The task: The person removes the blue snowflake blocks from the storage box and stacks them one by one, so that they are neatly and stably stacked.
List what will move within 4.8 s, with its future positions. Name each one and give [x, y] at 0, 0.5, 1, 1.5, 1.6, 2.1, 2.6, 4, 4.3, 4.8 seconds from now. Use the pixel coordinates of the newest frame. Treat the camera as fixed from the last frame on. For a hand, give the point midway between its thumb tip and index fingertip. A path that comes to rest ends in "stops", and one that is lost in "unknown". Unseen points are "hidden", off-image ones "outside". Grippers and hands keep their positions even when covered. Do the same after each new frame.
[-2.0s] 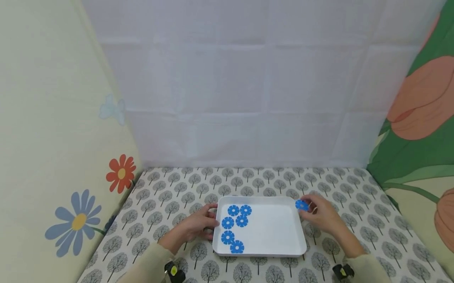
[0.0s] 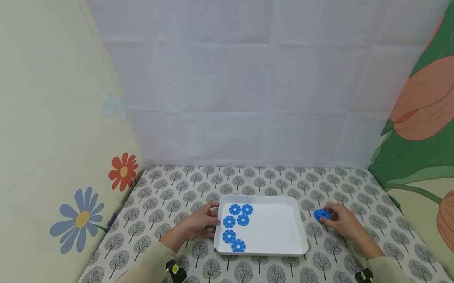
right hand: [306, 212] [305, 213] [304, 214] [304, 213] [304, 212] [309, 197] [280, 194] [229, 228] [226, 234] [225, 244]

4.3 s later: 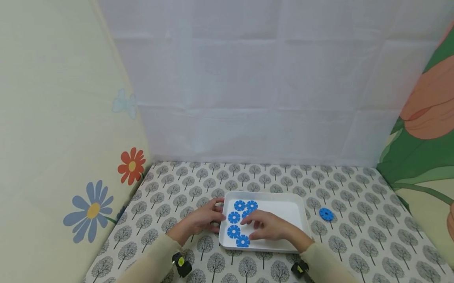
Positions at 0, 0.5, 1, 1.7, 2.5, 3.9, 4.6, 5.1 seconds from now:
blue snowflake block: [243, 241] [243, 241] [243, 241] [242, 241] [243, 241] [281, 212] [312, 208] [324, 207]
right hand: [231, 230] [229, 239] [229, 240] [227, 241] [227, 241] [264, 211] [293, 205] [305, 205]

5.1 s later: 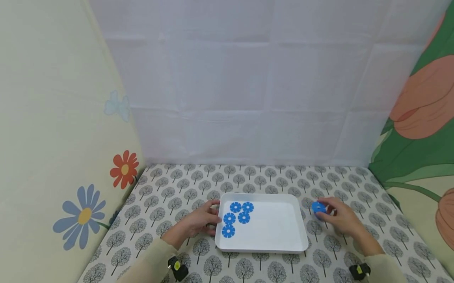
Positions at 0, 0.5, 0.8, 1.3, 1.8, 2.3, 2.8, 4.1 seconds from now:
right hand: [301, 206] [304, 209] [305, 211] [304, 212] [303, 211] [303, 212] [302, 205] [247, 204]

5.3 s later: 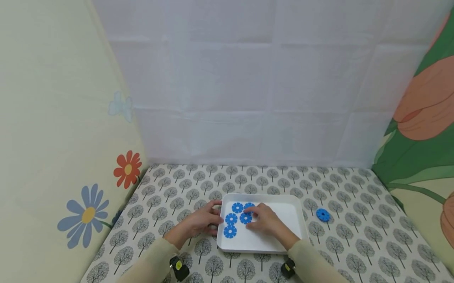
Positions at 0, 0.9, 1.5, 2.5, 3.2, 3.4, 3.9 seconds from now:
blue snowflake block: [245, 218] [247, 219] [253, 212] [291, 205] [315, 202] [320, 203] [325, 209]
right hand: [230, 218] [230, 218] [236, 212] [274, 203] [298, 199] [303, 201] [308, 206]

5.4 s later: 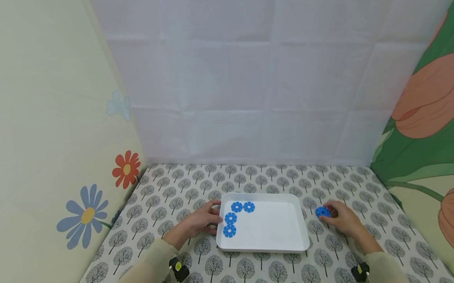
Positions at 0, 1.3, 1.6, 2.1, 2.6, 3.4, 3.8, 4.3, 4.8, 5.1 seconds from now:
right hand: [305, 211] [263, 198] [252, 198] [238, 202] [233, 205] [232, 208] stops

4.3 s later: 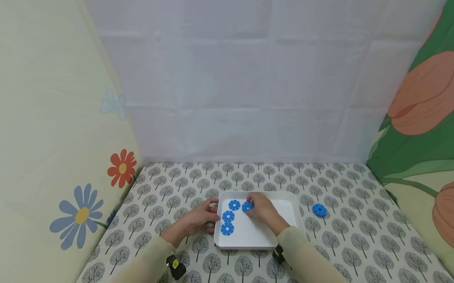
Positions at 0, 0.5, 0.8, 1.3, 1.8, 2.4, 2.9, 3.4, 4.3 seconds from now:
blue snowflake block: [248, 207] [247, 209] [248, 209] [247, 207] [251, 202] [267, 200] [283, 198] [299, 200] [322, 203]
right hand: [231, 207] [231, 208] [232, 209] [231, 207] [235, 203] [250, 200] [267, 198] [283, 199] [305, 202]

